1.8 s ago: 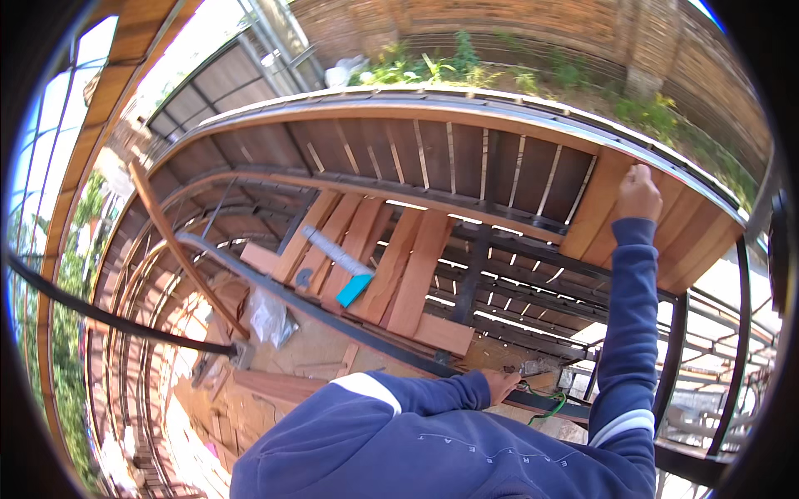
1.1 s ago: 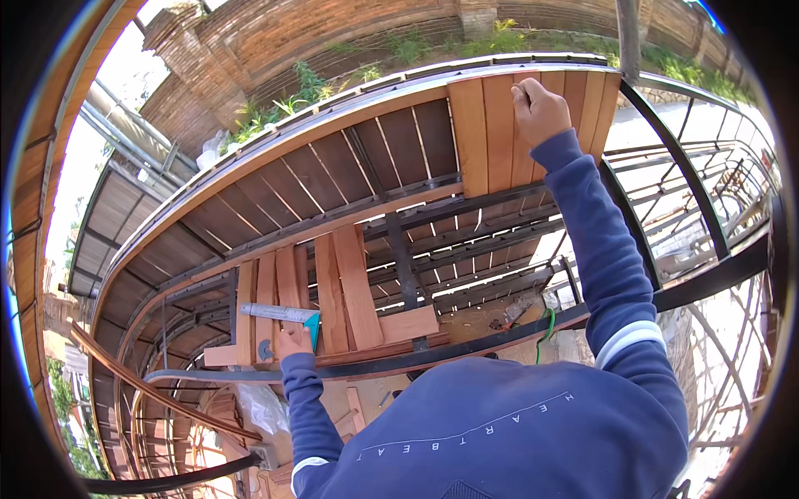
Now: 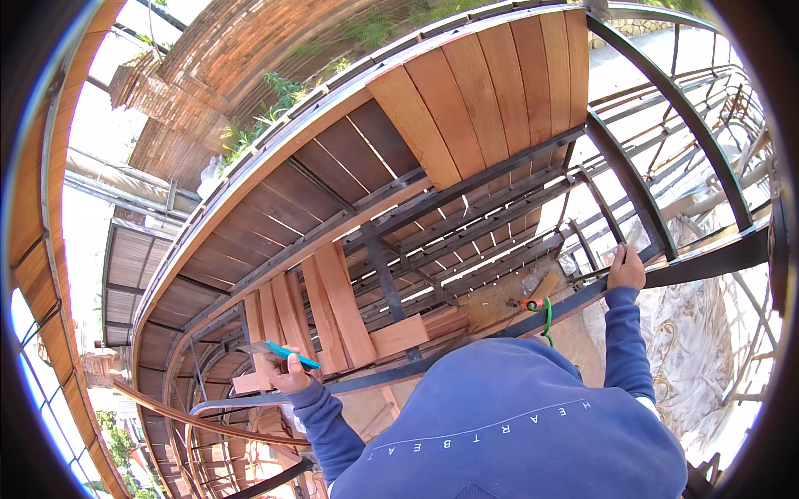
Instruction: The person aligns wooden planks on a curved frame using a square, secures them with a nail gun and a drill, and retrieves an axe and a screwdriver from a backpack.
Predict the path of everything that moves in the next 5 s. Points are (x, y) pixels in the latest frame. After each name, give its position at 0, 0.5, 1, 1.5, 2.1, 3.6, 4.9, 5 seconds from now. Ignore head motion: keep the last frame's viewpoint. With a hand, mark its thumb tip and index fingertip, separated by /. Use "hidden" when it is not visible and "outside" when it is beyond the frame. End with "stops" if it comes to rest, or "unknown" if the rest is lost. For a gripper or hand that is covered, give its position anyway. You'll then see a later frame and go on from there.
steel try square with teal handle: (277, 351) (352, 197) (404, 161) (401, 161) (402, 161) (405, 159) (408, 166) (380, 190)
left hand: (292, 352)/(284, 353) (385, 243)/(373, 229) (421, 206)/(415, 198) (417, 206)/(411, 199) (419, 205)/(414, 199) (421, 205)/(417, 197) (429, 217)/(426, 207) (419, 249)/(413, 236)
right hand: (623, 246)/(623, 250) (623, 248)/(622, 253) (625, 250)/(624, 253) (624, 249)/(623, 253) (624, 249)/(624, 253) (624, 249)/(623, 253) (627, 240)/(631, 241) (628, 235)/(633, 234)

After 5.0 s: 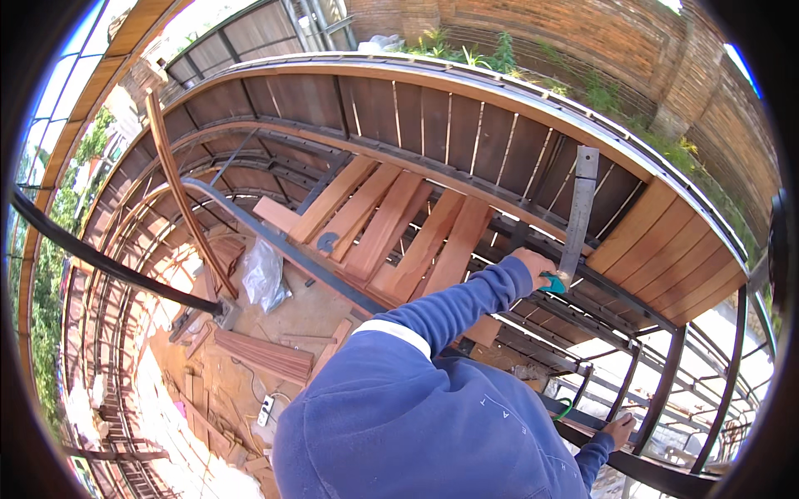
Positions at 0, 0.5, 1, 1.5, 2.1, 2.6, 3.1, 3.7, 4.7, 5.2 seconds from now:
steel try square with teal handle: (577, 225) (344, 209) (335, 206) (341, 216) stops
short reddish wooden plank: (458, 247) (458, 247) (458, 247) (456, 251) (460, 246) (583, 200) (588, 207) (593, 210) (567, 240) (567, 223)
left hand: (546, 284)/(549, 271) (356, 243)/(352, 235) (383, 237)/(377, 236) (460, 261)/(438, 242) (461, 253)/(457, 245) (578, 219)/(576, 211) (590, 223)/(585, 218) (584, 226)/(578, 216) (547, 257)/(565, 231) (570, 235)/(572, 226)
right hand: (629, 414)/(630, 416) (641, 388)/(638, 388) (577, 357)/(575, 353) (526, 345)/(523, 344) (580, 331)/(578, 329) (582, 275)/(582, 280) (579, 269)/(579, 274) (584, 271)/(586, 272) (553, 326)/(560, 326) (572, 290)/(573, 291)

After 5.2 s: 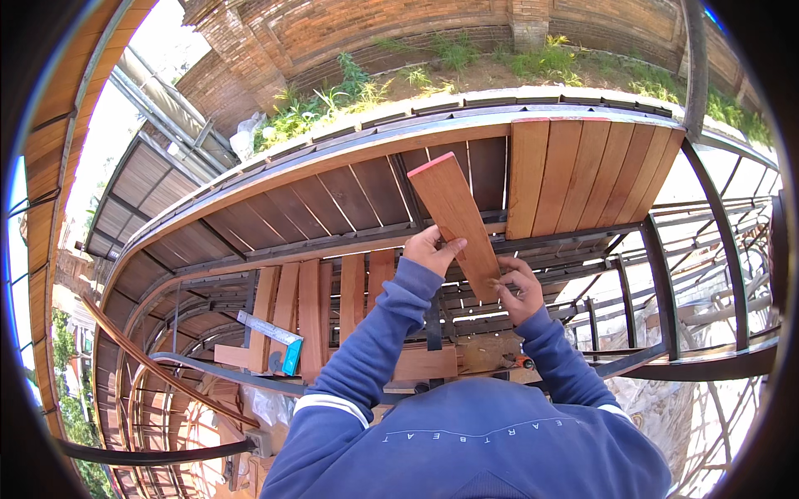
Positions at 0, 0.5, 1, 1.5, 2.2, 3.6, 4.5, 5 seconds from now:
short reddish wooden plank: (458, 227) (482, 185) (488, 183) (490, 184) (490, 181) (490, 181) (483, 181) (478, 180)
left hand: (463, 242)/(462, 230) (484, 196)/(477, 192) (490, 192)/(482, 189) (489, 192)/(484, 189) (480, 190)/(458, 172) (487, 179)/(484, 174) (482, 180)/(470, 173) (484, 184)/(471, 175)
right hand: (502, 284)/(504, 283) (514, 249)/(517, 251) (506, 245)/(511, 248) (504, 245)/(510, 246) (496, 257)/(505, 250) (517, 144)/(526, 153) (543, 188)/(547, 189) (502, 247)/(506, 244)

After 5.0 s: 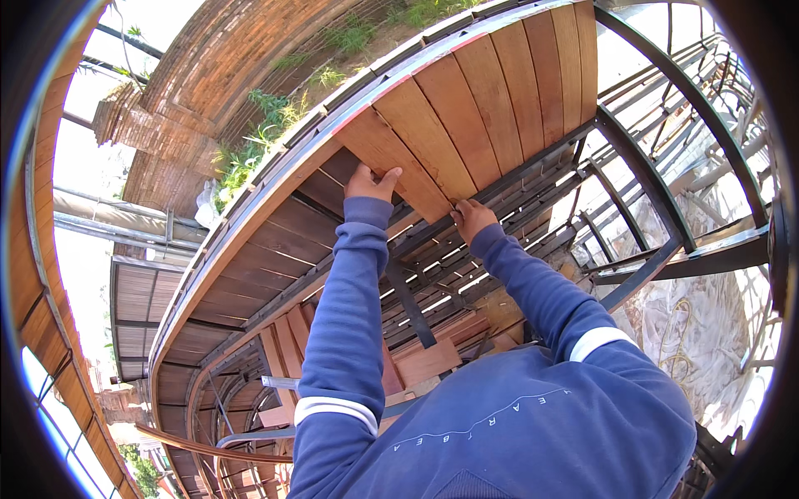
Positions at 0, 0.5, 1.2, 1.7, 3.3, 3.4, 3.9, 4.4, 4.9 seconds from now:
steel try square with teal handle: (281, 383) (281, 383) (281, 383) (281, 383) (279, 391) (275, 391) (294, 253) (371, 191) (394, 191)
left hand: (397, 169)/(383, 166) (412, 181)/(395, 181) (417, 180)/(399, 180) (417, 179)/(397, 181) (327, 390)/(312, 392) (326, 390)/(310, 393) (381, 258)/(368, 253) (410, 229)/(405, 225) (421, 229)/(417, 225)
right hand: (455, 214)/(460, 208) (454, 214)/(455, 207) (457, 216)/(461, 208) (434, 142)/(425, 121) (375, 134)/(365, 102) stops

